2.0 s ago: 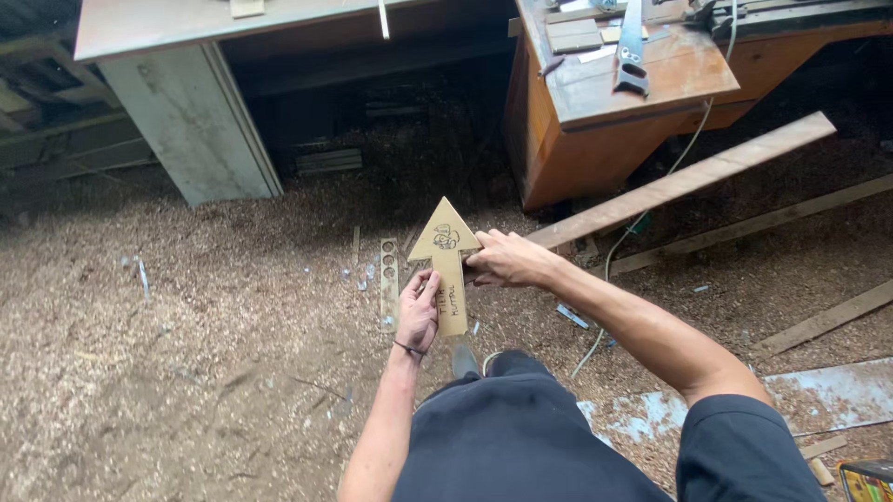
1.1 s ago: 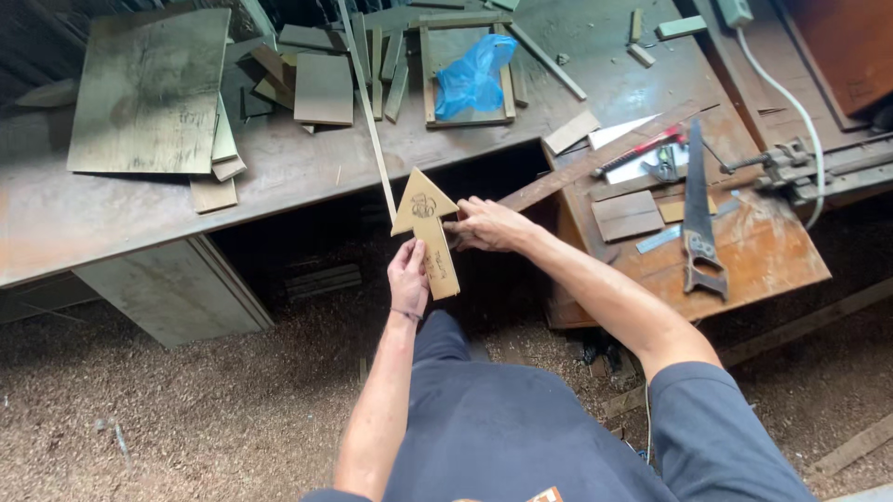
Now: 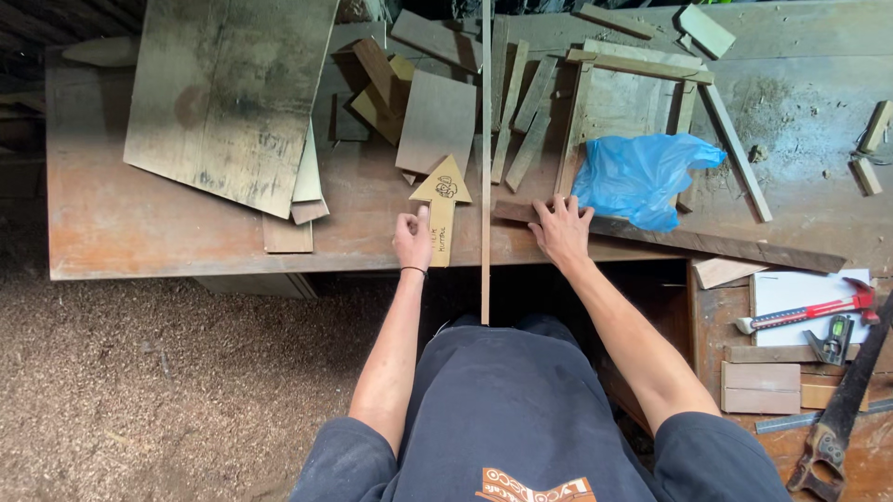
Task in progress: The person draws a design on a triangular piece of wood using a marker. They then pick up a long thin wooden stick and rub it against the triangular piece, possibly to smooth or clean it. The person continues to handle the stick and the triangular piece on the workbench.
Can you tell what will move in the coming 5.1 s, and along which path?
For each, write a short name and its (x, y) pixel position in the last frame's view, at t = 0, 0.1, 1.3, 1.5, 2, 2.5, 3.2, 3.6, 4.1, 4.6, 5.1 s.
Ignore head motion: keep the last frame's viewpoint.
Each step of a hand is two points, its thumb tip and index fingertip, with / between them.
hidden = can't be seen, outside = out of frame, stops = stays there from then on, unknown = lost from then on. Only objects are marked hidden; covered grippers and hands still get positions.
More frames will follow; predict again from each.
wooden arrow sign with drawing: (442, 208) (442, 208) (465, 208) (495, 206) (678, 262) (771, 417) (769, 406) (817, 411) stops
long thin pale wooden stick: (486, 153) (486, 153) (510, 145) (525, 104) (744, 242) (772, 435) (752, 450) (758, 449) (773, 381) (734, 408) (724, 395)
left hand: (423, 212)/(423, 222) (419, 213)/(426, 222) (447, 221)/(435, 217) (475, 219)/(462, 213) (649, 265)/(638, 258) (751, 411)/(742, 401) (758, 406)/(753, 399) (834, 470)/(823, 454) (851, 459)/(825, 448) (786, 443)/(756, 431) (860, 481)/(846, 452)
right hand: (532, 225)/(536, 202) (530, 223)/(535, 200) (523, 233)/(538, 247) (562, 248)/(578, 266) (741, 388)/(727, 398) outside outside outside (797, 486)/(775, 469) outside/(871, 501) (851, 491)/(833, 479)

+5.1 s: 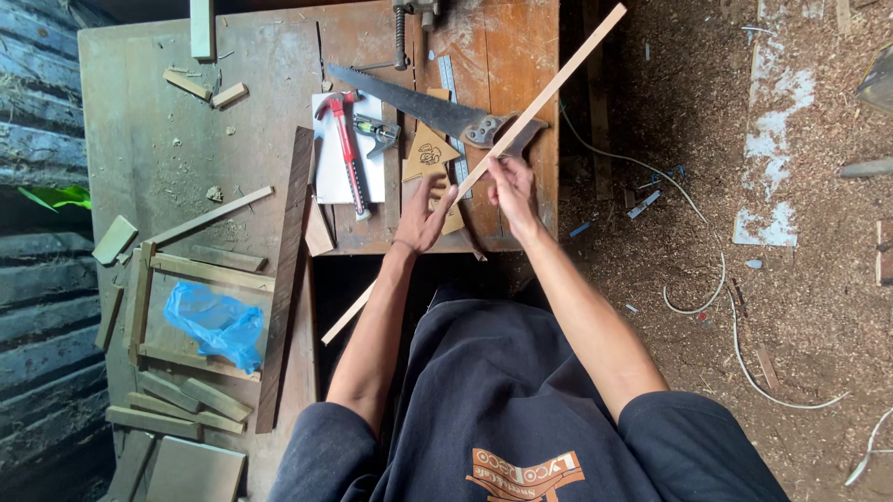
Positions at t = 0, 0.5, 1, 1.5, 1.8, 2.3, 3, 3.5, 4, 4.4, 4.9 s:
long thin pale wooden stick: (476, 173) (444, 190) (448, 217) (452, 223) (451, 230) (436, 227) (397, 233) (423, 225) (441, 200) (434, 187) (442, 177)
small brown-handled knife: (473, 243) (473, 243) (473, 243) (473, 243) (473, 243) (473, 243) (481, 245) (519, 166) (534, 138) (539, 97) (543, 27)
left hand: (454, 190)/(444, 176) (484, 139)/(485, 138) (478, 172)/(489, 185) (479, 181)/(500, 190) (478, 189)/(497, 197) (448, 186)/(459, 189) (415, 201)/(415, 213) (450, 186)/(455, 201) (477, 166)/(471, 165) (489, 131)/(487, 125) (495, 104)/(493, 98)
right hand: (490, 163)/(485, 170) (455, 202)/(450, 206) (562, 114)/(543, 120) (566, 97)/(566, 97) (582, 102)/(575, 103) (537, 144)/(538, 141) (464, 240)/(470, 208) (511, 172)/(510, 162) (536, 147)/(541, 130) (538, 105)/(543, 88) (544, 43)/(539, 28)

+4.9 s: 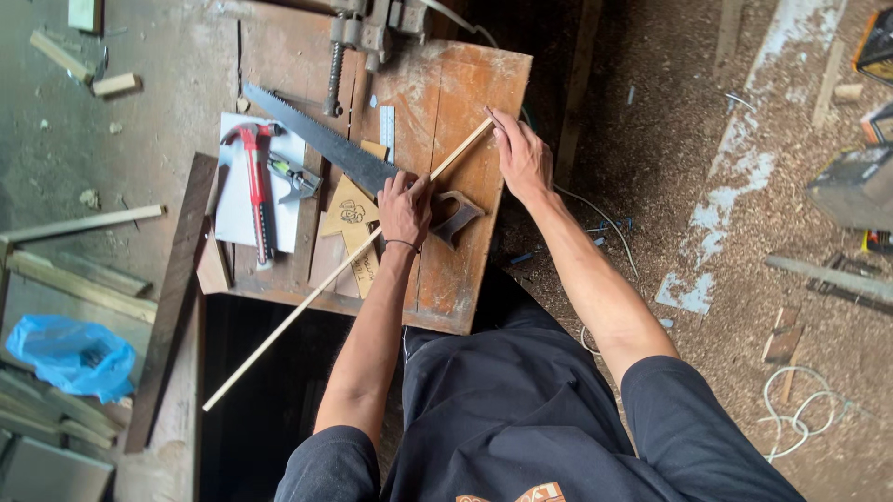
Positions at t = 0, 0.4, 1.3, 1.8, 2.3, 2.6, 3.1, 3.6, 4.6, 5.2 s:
long thin pale wooden stick: (354, 257) (353, 258) (351, 259) (351, 256) (348, 257) (345, 260) (347, 260) (347, 261) (364, 220) (360, 211)
small brown-handled knife: (495, 120) (488, 113) (449, 153) (457, 140) (483, 106) (477, 103) (454, 127) (471, 118) (480, 99) (458, 124)
left hand: (430, 186)/(430, 177) (431, 184)/(430, 177) (429, 179)/(425, 172) (427, 177)/(423, 164) (426, 176)/(422, 167) (426, 175)/(423, 165) (427, 176)/(423, 168) (425, 177)/(422, 169) (448, 156)/(434, 136) (339, 234)/(330, 226)
right hand: (495, 135)/(492, 117) (484, 137)/(476, 122) (467, 145)/(460, 136) (467, 140)/(458, 129) (483, 124)/(475, 111) (479, 119)/(470, 107) (476, 125)/(465, 114) (462, 138)/(455, 133) (495, 106)/(492, 93) (476, 122)/(464, 105)

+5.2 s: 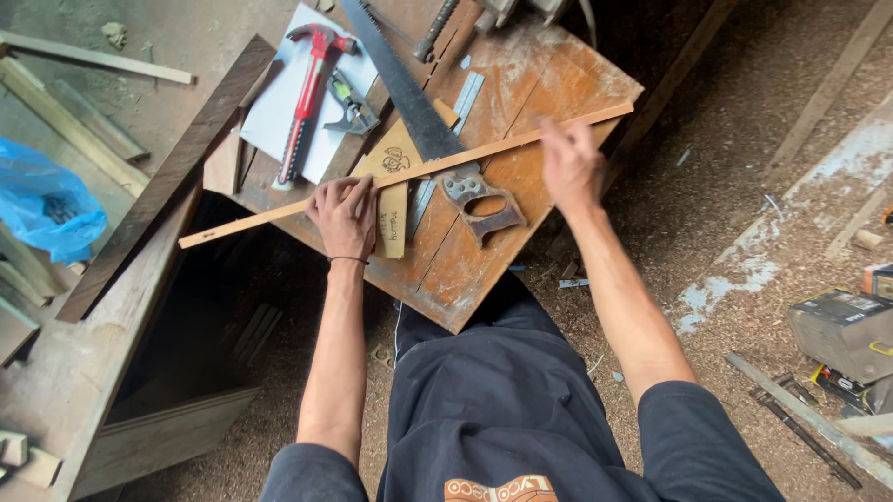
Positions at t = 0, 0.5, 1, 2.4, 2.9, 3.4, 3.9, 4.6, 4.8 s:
long thin pale wooden stick: (407, 174) (412, 175) (420, 177) (485, 150) stops
small brown-handled knife: (547, 130) (606, 119) (617, 119) (528, 137) (513, 146) (548, 141) (569, 119) (553, 135) (532, 139)
left hand: (376, 190)/(370, 177) (381, 190)/(379, 177) (392, 190)/(388, 178) (453, 164)/(443, 155) (457, 164)/(447, 156) stops
right hand: (558, 132)/(554, 111) (587, 130)/(583, 115) (602, 125)/(604, 102) (538, 143)/(534, 135) (538, 155)/(537, 143) (540, 145)/(537, 136) (545, 133)/(544, 129) (538, 150)/(532, 133) (529, 147)/(522, 135)

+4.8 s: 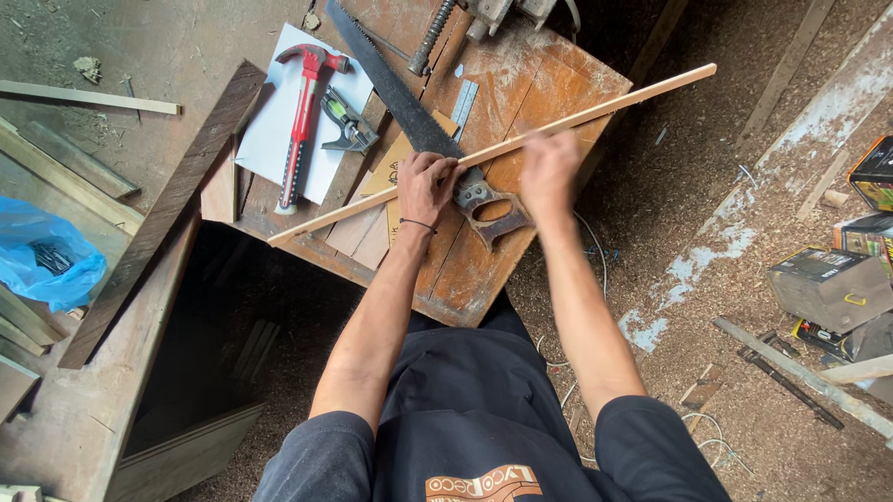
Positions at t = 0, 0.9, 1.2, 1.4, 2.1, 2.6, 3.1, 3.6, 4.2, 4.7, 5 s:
long thin pale wooden stick: (493, 152) (496, 151) (493, 154) (492, 154) (491, 154) (492, 154) (495, 156) (492, 158) (491, 152) (490, 151) (527, 135)
small brown-handled knife: (532, 139) (467, 156) (526, 138) (539, 139) (464, 161) (531, 138) (585, 117) (588, 114) (537, 120) (521, 138) (516, 139)
left hand: (462, 167)/(454, 161) (461, 168)/(456, 164) (462, 166)/(455, 162) (462, 167)/(453, 163) (461, 169)/(456, 165) (460, 169)/(456, 166) (459, 169)/(456, 167) (460, 170)/(456, 168) (462, 167)/(455, 159) (461, 165)/(455, 157) (424, 182)/(418, 169)
right hand: (529, 147)/(522, 136) (499, 154)/(496, 149) (527, 139)/(527, 131) (526, 139)/(523, 139) (500, 159)/(498, 158) (530, 144)/(524, 142) (573, 125)/(571, 115) (583, 123)/(580, 114) (535, 137)/(532, 122) (517, 137)/(514, 131) (513, 147)/(514, 136)

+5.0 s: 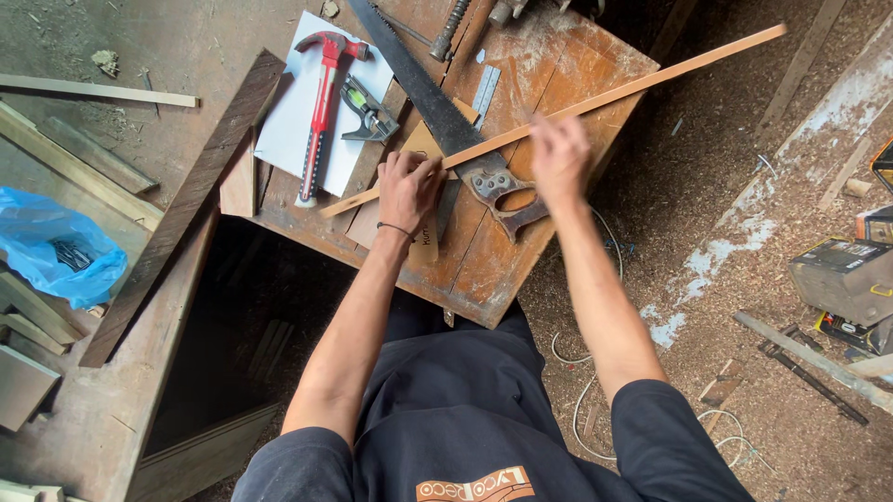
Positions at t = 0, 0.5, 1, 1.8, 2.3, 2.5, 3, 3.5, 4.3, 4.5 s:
long thin pale wooden stick: (554, 120) (581, 106) (584, 103) (577, 117) (579, 114) (577, 110) (575, 109) (584, 107) (556, 106) (554, 107)
small brown-handled knife: (540, 125) (513, 141) (553, 114) (531, 137) (571, 125) (568, 112) (515, 132) (586, 98) (487, 131) (406, 162)
left hand: (447, 171)/(441, 157) (460, 161)/(458, 150) (460, 160)/(457, 149) (461, 165)/(460, 159) (458, 166)/(459, 159) (459, 163)/(459, 151) (455, 164)/(455, 147) (431, 183)/(420, 152) (382, 184)/(367, 165) (378, 191)/(360, 170)
right hand: (536, 135)/(538, 123) (531, 138)/(525, 136) (554, 120)/(543, 117) (542, 131)/(532, 129) (567, 124)/(562, 122) (562, 120)/(555, 116) (522, 135)/(512, 135) (585, 115)/(590, 100) (484, 134)/(480, 133) (426, 165)/(424, 158)

